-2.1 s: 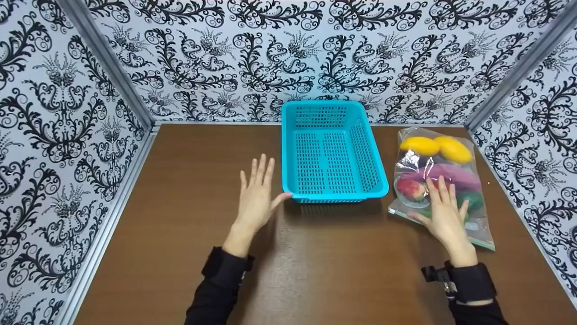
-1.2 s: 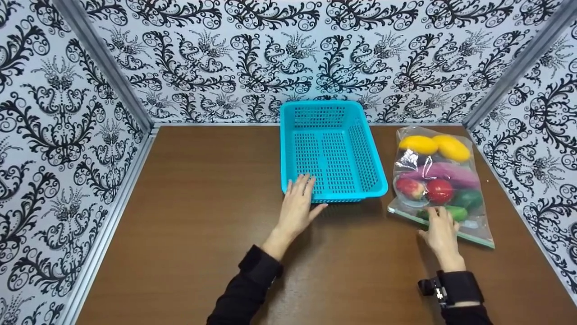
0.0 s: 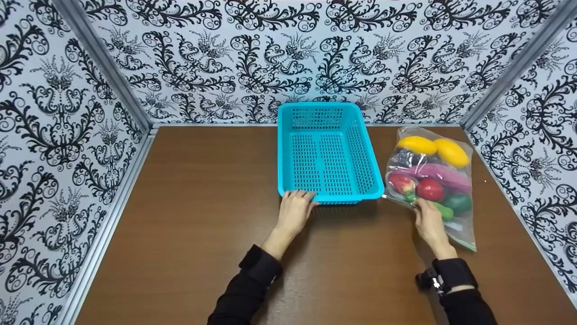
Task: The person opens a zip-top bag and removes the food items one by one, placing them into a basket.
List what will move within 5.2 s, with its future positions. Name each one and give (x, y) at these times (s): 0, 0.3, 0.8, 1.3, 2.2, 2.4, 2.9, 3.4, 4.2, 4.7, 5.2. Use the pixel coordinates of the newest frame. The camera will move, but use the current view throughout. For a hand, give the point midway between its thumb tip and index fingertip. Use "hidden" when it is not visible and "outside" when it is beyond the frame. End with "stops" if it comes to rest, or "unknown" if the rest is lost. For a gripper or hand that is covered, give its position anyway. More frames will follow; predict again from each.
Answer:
turquoise plastic basket: (325, 155) (319, 157) (298, 162) (275, 167) (259, 184) stops
clear zip-top bag: (431, 182) (425, 182) (411, 185) (392, 190) (375, 201) stops
green pepper: (432, 208) (422, 206) (403, 214) (381, 220) (371, 238) (372, 240) hidden hidden (369, 237) stops
red tomato: (430, 190) (422, 190) (402, 195) (382, 201) (369, 218) stops
left hand: (319, 201) (311, 204) (290, 211) (265, 219) (244, 243) (242, 245) (294, 245) (353, 238) (346, 235) (344, 233) (343, 231)
right hand: (416, 209) (401, 205) (377, 205) (351, 210) (343, 235) (343, 239) (348, 237) (353, 236) (371, 253) (397, 274) (415, 266)

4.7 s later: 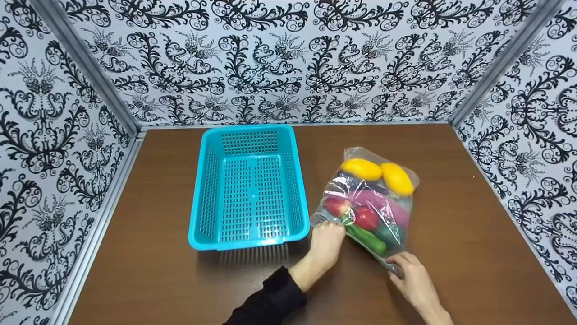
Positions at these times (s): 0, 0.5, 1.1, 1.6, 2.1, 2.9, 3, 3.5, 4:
green pepper: (365, 237) (365, 234) (372, 226) hidden hidden (372, 226) stops
red tomato: (365, 218) (365, 217) (364, 212) hidden hidden (372, 208) (374, 208) (374, 212) (376, 214)
left hand: (338, 233) (336, 231) (350, 225) (386, 216) (385, 214) (358, 220) (355, 225) (334, 237) (331, 238)
right hand: (391, 271) (409, 263) (411, 230) (401, 218) (398, 213) (424, 207) (427, 208) (432, 211) (440, 221)

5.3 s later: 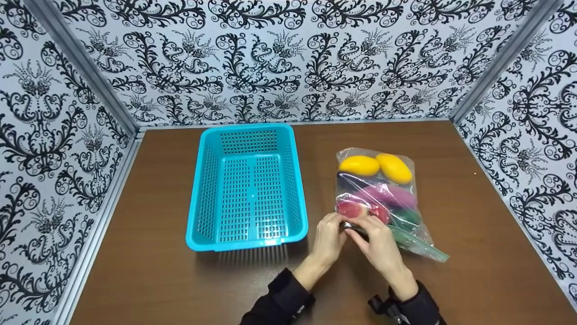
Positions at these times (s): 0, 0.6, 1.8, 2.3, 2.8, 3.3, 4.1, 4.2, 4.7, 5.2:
green pepper: hidden hidden (374, 231) (371, 229) (369, 229) (367, 230) (358, 234) stops
red tomato: (379, 214) (379, 214) (375, 215) (371, 214) (369, 213) (368, 213) (361, 214) stops
left hand: (351, 226) (349, 226) (341, 218) (334, 212) (334, 212) (330, 212) (350, 228) (356, 237) (360, 263) (348, 260)
right hand: (349, 229) (350, 229) (409, 244) (431, 258) (408, 240) (376, 229) (376, 230) (375, 229) (377, 218) (384, 195)

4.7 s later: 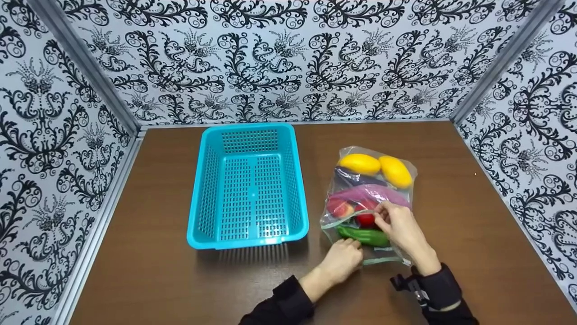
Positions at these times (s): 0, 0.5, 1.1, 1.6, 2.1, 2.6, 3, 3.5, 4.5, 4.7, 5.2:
green pepper: (363, 236) (363, 236) (363, 236) (363, 236) (363, 236) (359, 234) (355, 233) (356, 233) (346, 237) (334, 237) (297, 194)
left hand: (360, 262) (348, 259) (342, 253) (348, 218) (346, 214) unknown
right hand: (377, 217) (385, 195) (384, 194) (377, 200) (374, 202) (371, 204) (370, 205) (370, 206) (375, 205) stops

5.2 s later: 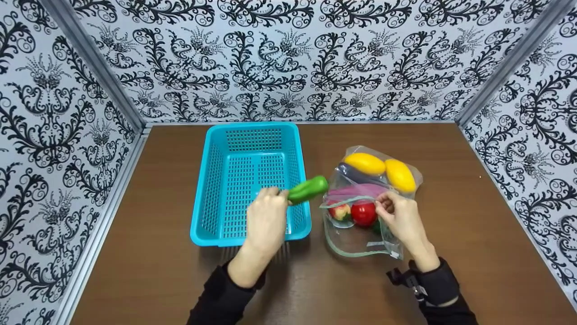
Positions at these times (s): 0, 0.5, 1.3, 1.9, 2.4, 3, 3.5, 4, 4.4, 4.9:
green pepper: (303, 191) (277, 160) (273, 153) (266, 171) (240, 179) stops
left hand: (291, 200) (267, 173) (268, 164) (261, 174) (262, 177) (282, 178) (317, 192) (347, 214) (361, 229) (362, 228)

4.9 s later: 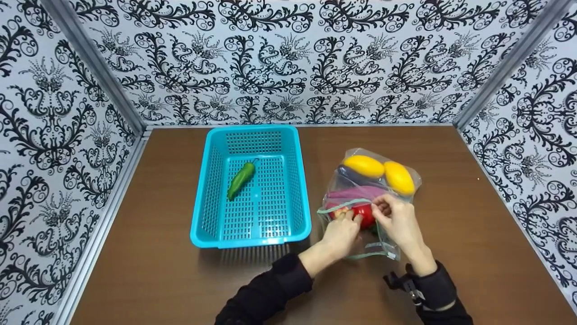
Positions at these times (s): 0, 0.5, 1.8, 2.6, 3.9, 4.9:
red tomato: (362, 215) (363, 216) (364, 219) (363, 239) (292, 177) (263, 193)
left hand: (361, 230) (367, 226) (367, 223) (363, 245) (296, 181) (266, 190)

